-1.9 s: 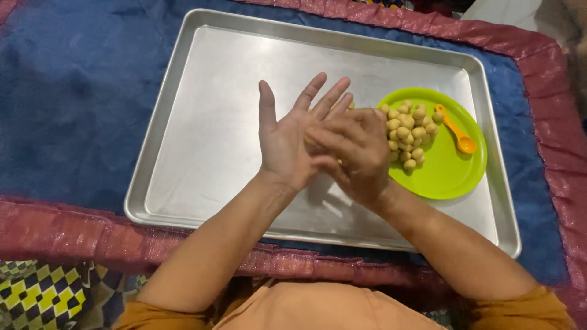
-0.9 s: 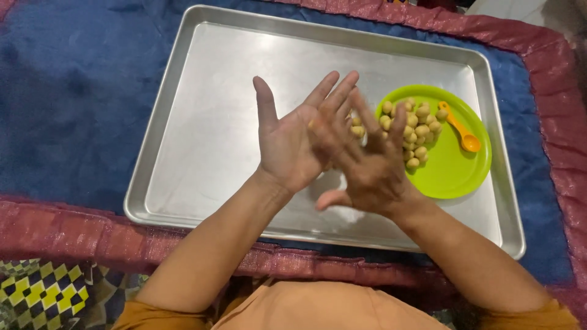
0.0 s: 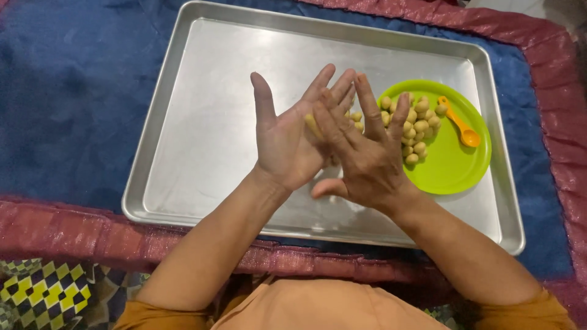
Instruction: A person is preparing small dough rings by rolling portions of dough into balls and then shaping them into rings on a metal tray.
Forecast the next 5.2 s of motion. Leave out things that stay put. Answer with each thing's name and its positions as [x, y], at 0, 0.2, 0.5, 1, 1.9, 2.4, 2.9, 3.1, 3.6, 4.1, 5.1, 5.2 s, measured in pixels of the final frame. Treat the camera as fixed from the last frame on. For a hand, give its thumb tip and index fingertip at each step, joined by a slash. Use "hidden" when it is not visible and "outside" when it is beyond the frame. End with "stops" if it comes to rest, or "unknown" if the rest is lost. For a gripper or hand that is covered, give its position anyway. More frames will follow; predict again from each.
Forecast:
piece of yellow dough: [313, 125] [308, 123] [308, 127] [316, 133] [318, 133] [311, 129] hidden hidden hidden [321, 146] [333, 95] [335, 105]
left hand: [257, 79]/[334, 65] [255, 78]/[336, 65] [255, 81]/[334, 67] [256, 79]/[340, 68] [259, 79]/[339, 68] [258, 80]/[337, 69] [258, 81]/[335, 68] [258, 83]/[337, 69] [257, 86]/[335, 72] [273, 85]/[351, 77] [334, 93]/[334, 89] [335, 96]/[337, 92]
right hand: [305, 205]/[303, 122] [305, 204]/[304, 118] [303, 208]/[300, 124] [314, 198]/[312, 108] [312, 202]/[315, 105] [305, 208]/[302, 118] [298, 227]/[288, 136] [298, 226]/[287, 139] [297, 229]/[285, 141] [331, 168]/[326, 101] [339, 130]/[354, 116] [333, 132]/[350, 116]

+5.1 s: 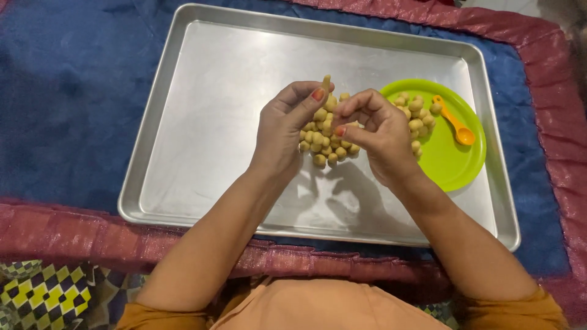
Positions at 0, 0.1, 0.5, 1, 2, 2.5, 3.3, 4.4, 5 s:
piece of yellow dough: [325, 93] [327, 104] [334, 105] [343, 119] [340, 116] [338, 112] [338, 111] [217, 33] [207, 27]
left hand: [325, 92]/[326, 88] [327, 95]/[328, 91] [322, 95]/[320, 84] [333, 115]/[340, 101] [333, 126]/[338, 104] [328, 120]/[333, 99] [330, 119]/[331, 98] [208, 41]/[213, 30] [195, 19]/[194, 16]
right hand: [332, 129]/[346, 114] [326, 131]/[343, 114] [353, 120]/[353, 100] [352, 108]/[355, 98] [347, 111]/[348, 101] [343, 123]/[346, 98] [350, 116]/[348, 97] [223, 34]/[223, 31] [223, 26]/[218, 24]

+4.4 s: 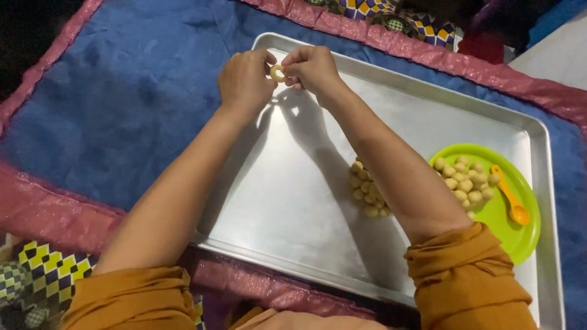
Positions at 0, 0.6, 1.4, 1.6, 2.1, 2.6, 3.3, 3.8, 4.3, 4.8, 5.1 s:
piece of yellow dough: [279, 73] [265, 62] [267, 65] [266, 65] [275, 66] stops
piece of yellow dough: hidden hidden hidden hidden hidden hidden [386, 174] [384, 175] [384, 176] [381, 171] [403, 172]
left hand: [268, 78]/[274, 67] [256, 54]/[254, 51] [256, 65]/[259, 55] [258, 64]/[264, 67] [248, 62]/[261, 44] [352, 89]/[357, 70] [338, 129]/[398, 99] [340, 131]/[402, 104] [343, 131]/[406, 109] stops
right hand: [283, 73]/[284, 70] [278, 60]/[274, 58] [288, 67]/[276, 60] [295, 66]/[276, 63] [367, 120]/[355, 125] [377, 158]/[376, 156] [368, 254]/[380, 171] [362, 250]/[377, 170] [364, 251]/[378, 166] [365, 261]/[374, 175] [385, 239]/[397, 147]

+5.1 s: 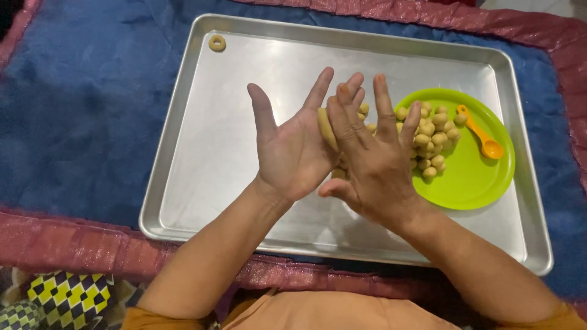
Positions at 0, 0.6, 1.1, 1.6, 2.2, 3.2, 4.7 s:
piece of yellow dough: [327, 128] [309, 149] [306, 141] [286, 141] [285, 145] [284, 155] [288, 146]
right hand: [310, 199]/[321, 103] [321, 224]/[312, 126] [295, 227]/[295, 136] [293, 237]/[286, 152] [293, 242]/[284, 153] [296, 239]/[286, 148] [299, 233]/[292, 142]

